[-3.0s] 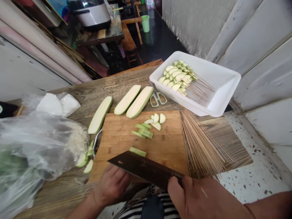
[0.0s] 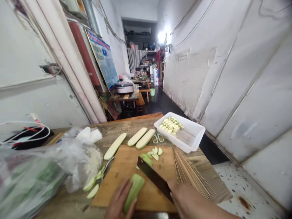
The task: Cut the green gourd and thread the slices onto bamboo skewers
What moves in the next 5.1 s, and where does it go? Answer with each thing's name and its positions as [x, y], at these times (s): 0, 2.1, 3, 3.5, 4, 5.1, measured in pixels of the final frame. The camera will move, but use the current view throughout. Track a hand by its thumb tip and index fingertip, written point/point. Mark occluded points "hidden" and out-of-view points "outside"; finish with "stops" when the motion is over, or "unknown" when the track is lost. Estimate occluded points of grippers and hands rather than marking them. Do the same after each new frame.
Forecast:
cleaver with wooden handle: [154, 177] [144, 175] [142, 177] [142, 178] [141, 183] [137, 187]
green gourd half: [134, 192] hidden hidden [137, 180] hidden [130, 190]
left hand: [132, 197]/[132, 181] [135, 188]/[139, 186] [135, 186]/[135, 190] [136, 186]/[139, 183] [134, 188]/[132, 194] [128, 198]/[131, 198]
right hand: [177, 198]/[170, 192] [163, 188]/[162, 186] unknown

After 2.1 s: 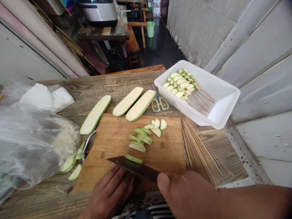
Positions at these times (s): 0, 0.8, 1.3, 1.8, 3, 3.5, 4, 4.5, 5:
cleaver with wooden handle: [139, 170] [137, 171] [136, 172] [134, 190] [129, 195] [129, 195] [130, 186] [130, 178] [132, 181]
green gourd half: hidden hidden [130, 171] hidden [121, 183] [122, 183] [123, 183] [124, 182] [129, 175]
left hand: [129, 181]/[134, 179] [127, 185]/[128, 188] [130, 180]/[133, 179] [126, 188]/[123, 195] [119, 196]/[123, 194] [119, 195]/[122, 195] [119, 195]/[122, 193] [104, 206]/[124, 188] [111, 195]/[130, 180]

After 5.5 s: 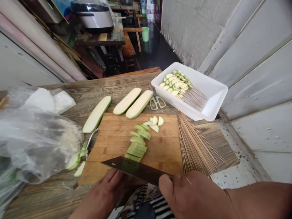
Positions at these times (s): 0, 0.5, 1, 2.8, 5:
cleaver with wooden handle: [137, 170] [137, 166] [134, 176] hidden [131, 179]
left hand: [118, 184]/[134, 173] [114, 184]/[130, 172] [118, 186]/[134, 177] [117, 189]/[129, 177] [117, 193]/[128, 179]
right hand: [169, 189]/[170, 193] [170, 187]/[164, 182] [171, 192]/[168, 199] unknown

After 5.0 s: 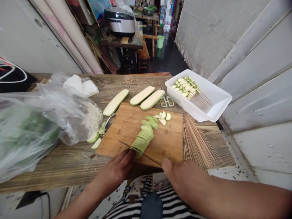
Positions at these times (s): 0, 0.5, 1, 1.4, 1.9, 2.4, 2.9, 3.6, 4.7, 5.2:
cleaver with wooden handle: [142, 154] [143, 156] [142, 152] [143, 154] [145, 154] [144, 154] [146, 154] [163, 127] [89, 115] [86, 117]
green gourd half: [141, 144] [140, 145] [140, 145] [140, 145] [140, 144] [140, 145] [141, 144] [141, 149] [144, 136] [144, 136]
left hand: [128, 165]/[137, 157] [128, 165]/[137, 156] [126, 165]/[135, 158] [126, 165]/[135, 159] [127, 166]/[132, 160] [127, 166]/[133, 161] [127, 166]/[133, 161] [140, 157]/[135, 147] [100, 189]/[89, 186] unknown
right hand: [173, 172]/[166, 169] [174, 177]/[165, 171] [176, 177]/[164, 169] [177, 182]/[166, 172] [174, 176]/[162, 170] [179, 185]/[165, 174] [175, 181]/[163, 172] [197, 152]/[185, 135] [58, 123]/[62, 123] unknown

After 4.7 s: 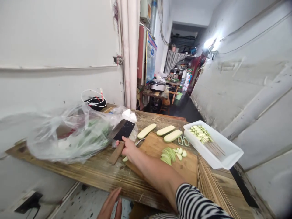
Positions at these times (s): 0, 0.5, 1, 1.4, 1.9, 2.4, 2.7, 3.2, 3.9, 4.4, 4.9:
green gourd half: [167, 158] [167, 158] [167, 158] [170, 164] [163, 157] [158, 153] [154, 153] [151, 152] stops
bamboo skewer: hidden hidden hidden hidden hidden hidden hidden [226, 203] [216, 198] [213, 193] [210, 192]

